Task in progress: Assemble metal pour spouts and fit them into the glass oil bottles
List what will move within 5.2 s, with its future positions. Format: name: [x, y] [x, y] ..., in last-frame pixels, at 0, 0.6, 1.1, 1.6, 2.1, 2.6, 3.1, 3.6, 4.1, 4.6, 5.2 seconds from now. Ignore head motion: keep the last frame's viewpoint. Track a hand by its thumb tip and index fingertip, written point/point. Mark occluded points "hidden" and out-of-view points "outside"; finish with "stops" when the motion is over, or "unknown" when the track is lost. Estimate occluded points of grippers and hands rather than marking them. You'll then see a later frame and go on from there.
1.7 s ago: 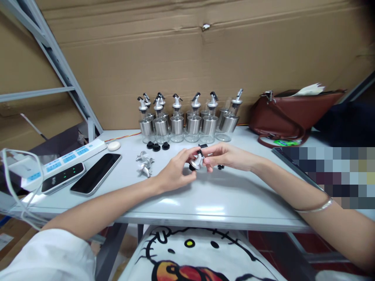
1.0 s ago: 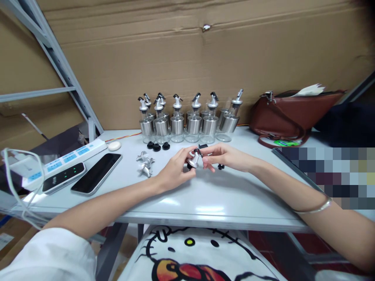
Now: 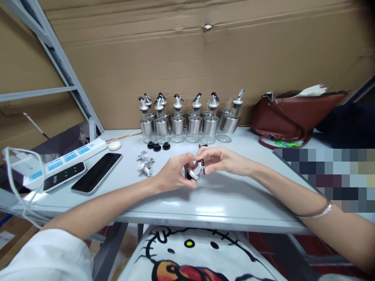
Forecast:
metal pour spout with black lever: [196, 169] [202, 144] [205, 143] [216, 140] [211, 142] [215, 141] [217, 138] [230, 144] [194, 150] [192, 152] [191, 153]
black ribbed stopper: [157, 148] [157, 147] [157, 147] [171, 131] [193, 152] [164, 148] [163, 149] [167, 146] [159, 150] stops
left hand: [193, 181]/[202, 161] [173, 142]/[179, 131] [156, 146]/[157, 145] [169, 136]/[170, 130] [193, 158]/[189, 150] [160, 148]/[163, 148] [159, 149]/[161, 150] [166, 148]/[170, 144] [197, 166]/[190, 140] [196, 161]/[189, 154] [197, 162]/[191, 153]
right hand: [203, 174]/[196, 167] [209, 144]/[208, 141] [206, 142]/[204, 138] [218, 126]/[222, 141] [210, 133]/[209, 139] [213, 131]/[208, 135] [215, 131]/[213, 134] [225, 131]/[223, 140] [196, 154]/[191, 151] [177, 90]/[178, 97] [174, 102]/[177, 99]

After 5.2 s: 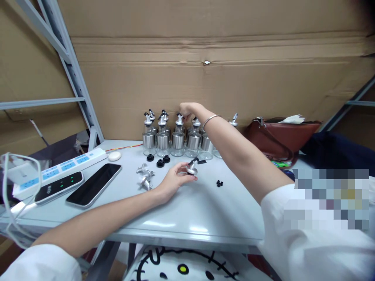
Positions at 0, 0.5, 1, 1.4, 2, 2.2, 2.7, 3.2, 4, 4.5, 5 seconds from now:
metal pour spout with black lever: [192, 168] [168, 140] [178, 141] [200, 142] [201, 147] [200, 148] [197, 148] [199, 151] [186, 115] [180, 115] [180, 113]
glass oil bottle with steel sleeve: [187, 127] [216, 77] [195, 179] [197, 182] [195, 182] [194, 182] [193, 182] [194, 182] [193, 148] [180, 131] hidden
left hand: [197, 177]/[191, 167] [171, 146]/[170, 144] [184, 149]/[175, 144] [198, 149]/[195, 144] [210, 193]/[200, 143] [210, 195]/[194, 139] [208, 189]/[195, 145] [209, 187]/[196, 150] [197, 194]/[185, 162] [197, 201]/[196, 171] [197, 200]/[201, 186]
right hand: [176, 118]/[179, 115] [240, 51]/[219, 69] [202, 161]/[208, 149] [202, 166]/[205, 142] [199, 175]/[206, 152] [198, 181]/[205, 153] [203, 168]/[201, 151] [202, 165]/[204, 159] [189, 130]/[186, 113] [179, 127]/[174, 122] [177, 130]/[177, 116]

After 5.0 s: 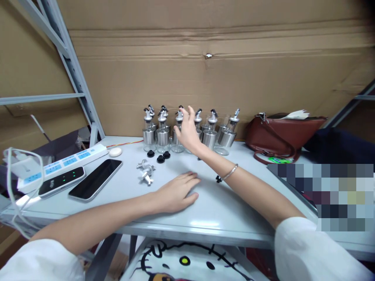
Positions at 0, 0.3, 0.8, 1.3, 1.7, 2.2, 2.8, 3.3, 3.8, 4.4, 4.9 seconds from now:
bare metal pour spout: [149, 169] [149, 169] [152, 166] [176, 168] [196, 165] [196, 170] [193, 166] [193, 167] [194, 167] [197, 169] [195, 166]
tiny black plug: hidden hidden hidden hidden hidden [218, 177] [217, 176] [208, 173] [201, 162] stops
left hand: [198, 195]/[202, 182] [197, 195]/[202, 184] [196, 195]/[204, 184] [196, 196]/[201, 185] [193, 167]/[201, 182] [193, 166]/[198, 181] [190, 161]/[195, 177] [190, 161]/[195, 176] [193, 164]/[195, 176] [193, 166]/[197, 178] [190, 162]/[196, 173]
right hand: [179, 125]/[178, 111] [161, 151]/[156, 154] [154, 167]/[153, 166] [181, 169]/[179, 169] [202, 164]/[199, 164] [203, 163]/[199, 166] [215, 174]/[215, 174] [206, 172]/[206, 174] [199, 166]/[202, 163] [199, 164]/[201, 160] [198, 164]/[199, 161]

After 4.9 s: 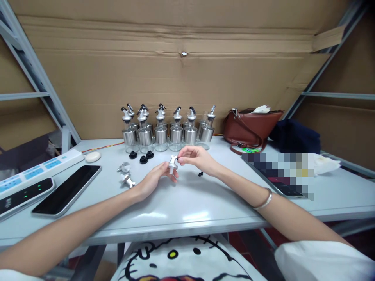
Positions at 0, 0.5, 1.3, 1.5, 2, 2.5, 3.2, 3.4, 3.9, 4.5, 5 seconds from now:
bare metal pour spout: [173, 164] [173, 165] [180, 171] [181, 171] [175, 165] stops
left hand: [170, 161]/[176, 171] [171, 163]/[177, 173] [176, 171]/[185, 172] [179, 173]/[185, 173] [172, 162]/[179, 175] [173, 163]/[178, 175] [178, 169]/[180, 174] [173, 163]/[179, 176] [178, 172]/[178, 172] [177, 169]/[179, 176] [175, 167]/[181, 172]
right hand: [178, 162]/[179, 158] [178, 160]/[177, 158] [187, 161]/[176, 165] [186, 162]/[180, 167] [180, 157]/[174, 156] [181, 158]/[179, 162] [179, 157]/[189, 168] [180, 159]/[181, 165] [180, 158]/[190, 168] [180, 157]/[189, 167] [180, 157]/[173, 163]

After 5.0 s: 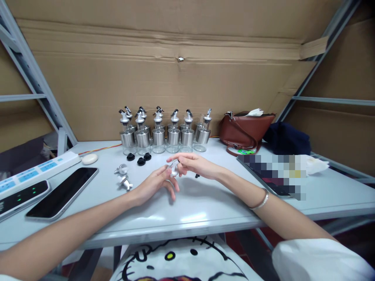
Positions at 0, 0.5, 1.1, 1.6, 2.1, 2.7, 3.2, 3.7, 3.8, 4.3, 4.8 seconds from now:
black ribbed stopper: [141, 162] [141, 162] [141, 162] [141, 162] [159, 157] [162, 156] [165, 157] [165, 156] [164, 159] stops
bare metal pour spout: [174, 168] [177, 172] [173, 158] [173, 158] [174, 158] [173, 156] [173, 157] [174, 155] [173, 158] [172, 159] [171, 161]
left hand: [172, 168]/[178, 174] [177, 172]/[179, 184] [139, 156]/[138, 160] [138, 158]/[136, 163] [155, 152]/[154, 159] [159, 152]/[156, 160] [162, 156]/[161, 157] [165, 161]/[163, 163] [164, 160]/[162, 162] [164, 161]/[162, 162] [166, 164]/[163, 166]
right hand: [178, 159]/[170, 164] [179, 160]/[173, 167] [178, 156]/[178, 156] [177, 155]/[178, 155] [176, 162]/[180, 158] [177, 160]/[181, 157] [177, 161]/[178, 158] [178, 159]/[180, 157] [177, 160]/[179, 159] [177, 162]/[179, 165] [176, 164]/[178, 167]

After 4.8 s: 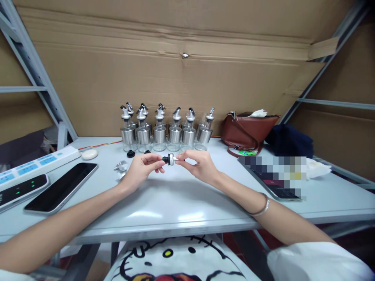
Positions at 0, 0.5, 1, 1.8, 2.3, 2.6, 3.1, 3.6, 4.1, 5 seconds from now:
black ribbed stopper: [166, 159] [166, 160] [169, 159] [169, 166] [171, 169] [170, 171] [170, 174] [170, 167] [171, 169] [173, 176]
bare metal pour spout: [172, 159] [172, 160] [174, 155] [170, 162] [170, 163] [170, 165] [170, 169] [170, 161] [171, 161] [174, 168]
left hand: [167, 162]/[163, 164] [167, 163]/[163, 165] [171, 166]/[167, 168] [172, 167]/[165, 162] [171, 170]/[167, 163] [168, 177]/[169, 162] [167, 181]/[160, 171] [167, 171]/[166, 165] [170, 174]/[171, 164] [169, 181]/[174, 174]
right hand: [176, 163]/[179, 166] [176, 161]/[177, 164] [175, 161]/[167, 156] [173, 170]/[166, 164] [175, 174]/[167, 167] [176, 176]/[166, 168] [177, 180]/[166, 175] [173, 173]/[170, 167] [175, 173]/[177, 168] [192, 152]/[188, 154]

